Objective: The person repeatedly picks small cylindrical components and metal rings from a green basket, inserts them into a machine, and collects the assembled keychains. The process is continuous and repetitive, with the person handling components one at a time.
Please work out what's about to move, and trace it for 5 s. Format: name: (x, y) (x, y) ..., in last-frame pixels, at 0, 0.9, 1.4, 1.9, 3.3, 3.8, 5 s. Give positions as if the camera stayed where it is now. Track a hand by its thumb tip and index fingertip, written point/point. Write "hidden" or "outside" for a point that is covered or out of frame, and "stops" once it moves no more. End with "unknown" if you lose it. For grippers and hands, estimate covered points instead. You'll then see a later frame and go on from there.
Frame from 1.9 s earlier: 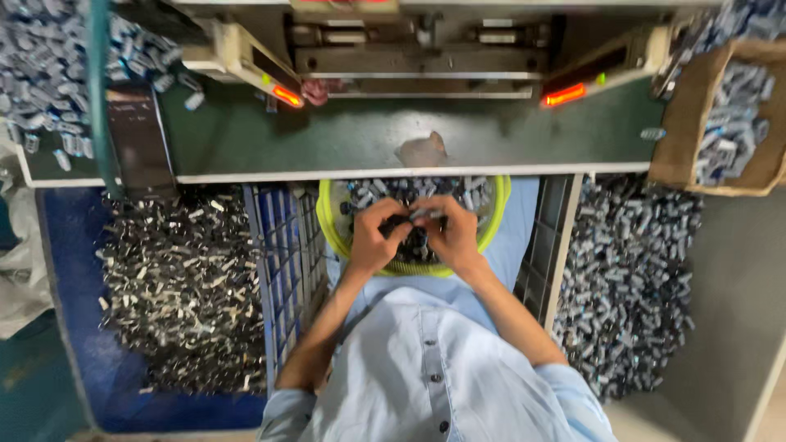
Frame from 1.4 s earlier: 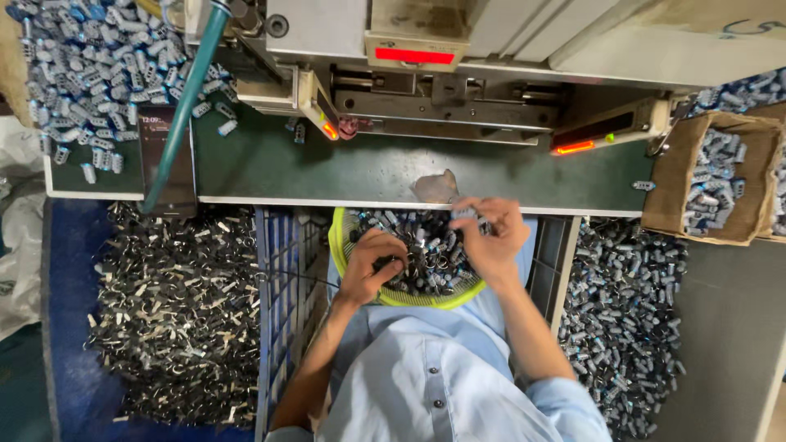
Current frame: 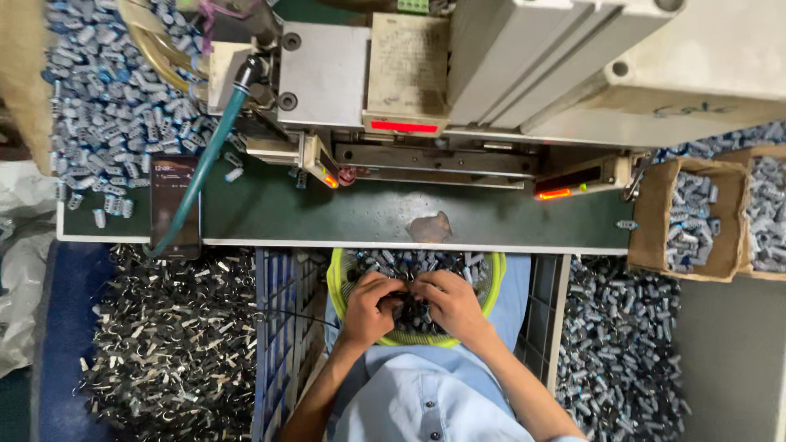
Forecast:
left hand: (397, 297)/(402, 286) (387, 293)/(392, 281) (389, 296)/(389, 286) (413, 301)/(413, 288) (414, 302)/(414, 297) (404, 302)/(404, 295) (408, 296)/(397, 294)
right hand: (429, 295)/(419, 286) (472, 179)/(472, 173) (456, 249)/(447, 244) (431, 306)/(424, 293) (456, 204)/(466, 205) (426, 297)/(428, 287) unknown

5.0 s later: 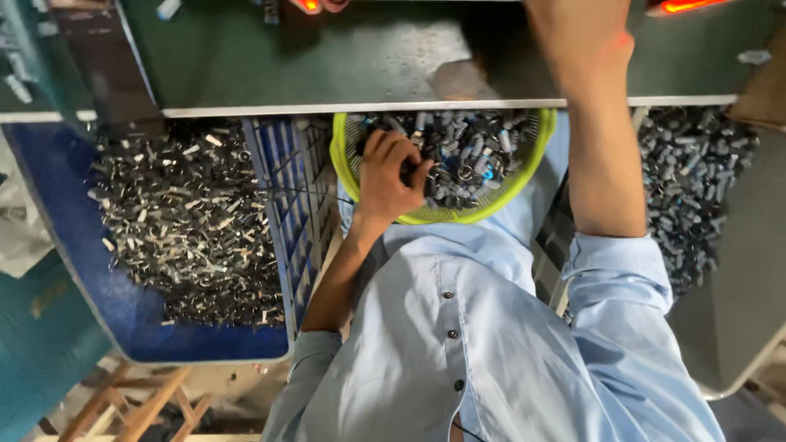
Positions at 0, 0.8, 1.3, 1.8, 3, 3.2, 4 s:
bunch of black metal clips: (409, 171) (414, 174) (403, 170) (387, 177) (400, 176) (399, 176) (407, 187)
small grey-blue cylindrical component: hidden (440, 159) outside hidden hidden hidden hidden
small grey-blue cylindrical component: hidden hidden hidden hidden (530, 40) outside hidden
left hand: (427, 163)/(414, 162) (433, 169)/(426, 161) (425, 161)/(415, 161) (415, 167)/(400, 167) (416, 176)/(411, 166) (415, 177)/(410, 165) (422, 188)/(420, 177)

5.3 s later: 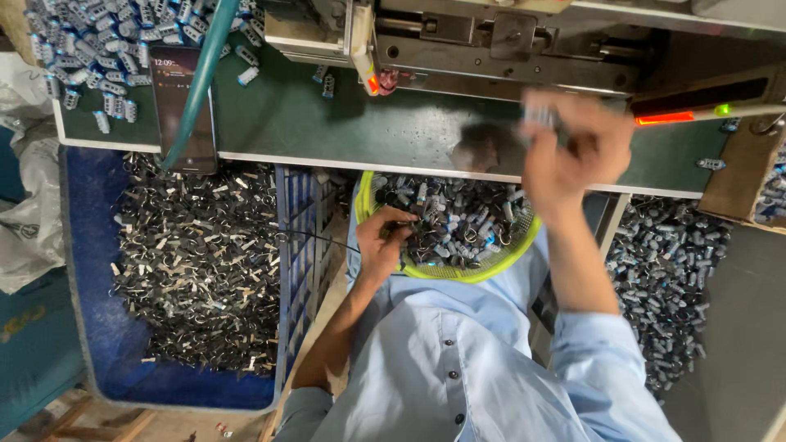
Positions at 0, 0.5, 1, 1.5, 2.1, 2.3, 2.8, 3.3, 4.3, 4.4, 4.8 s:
bunch of black metal clips: (392, 228) (390, 231) (386, 239) (409, 250) (421, 247) (418, 246) (409, 244) (418, 248) (401, 237) (399, 235) (398, 242)
small grey-blue cylindrical component: hidden hidden hidden (430, 230) (436, 222) (440, 225) (448, 247) hidden hidden hidden hidden
left hand: (408, 227)/(410, 217) (407, 227)/(407, 217) (402, 238)/(400, 227) (417, 240)/(418, 229) (423, 240)/(427, 229) (427, 247)/(432, 233) (418, 241)/(419, 211) (429, 242)/(429, 229) (411, 240)/(412, 231) (410, 241)/(412, 232) (411, 243)/(411, 237)

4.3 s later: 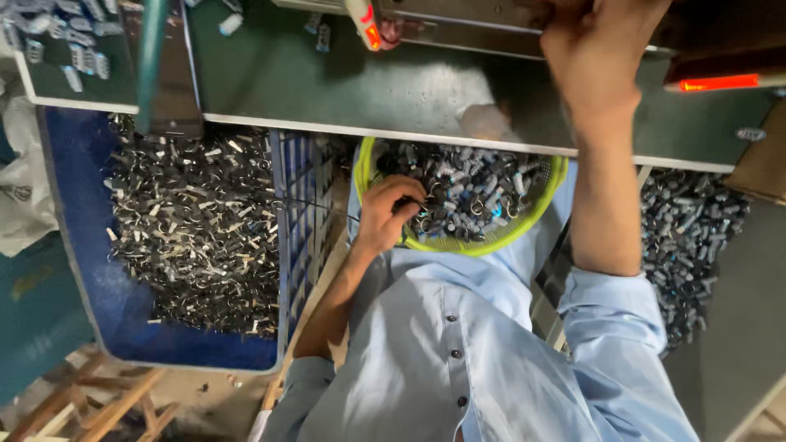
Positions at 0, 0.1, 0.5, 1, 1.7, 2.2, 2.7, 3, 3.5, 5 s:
bunch of black metal clips: (404, 205) (402, 203) (401, 210) (425, 207) (403, 194) (403, 202) (413, 210) (398, 204) (398, 201) hidden
small grey-blue cylindrical component: hidden hidden hidden hidden hidden hidden (441, 198) (468, 177) hidden hidden
left hand: (415, 208)/(416, 199) (413, 209)/(415, 200) (414, 211)/(414, 206) (433, 208)/(434, 194) (417, 195)/(416, 189) (417, 202)/(417, 195) (430, 202)/(426, 193) (412, 202)/(417, 193) (416, 202)/(410, 197) (438, 195)/(437, 187)

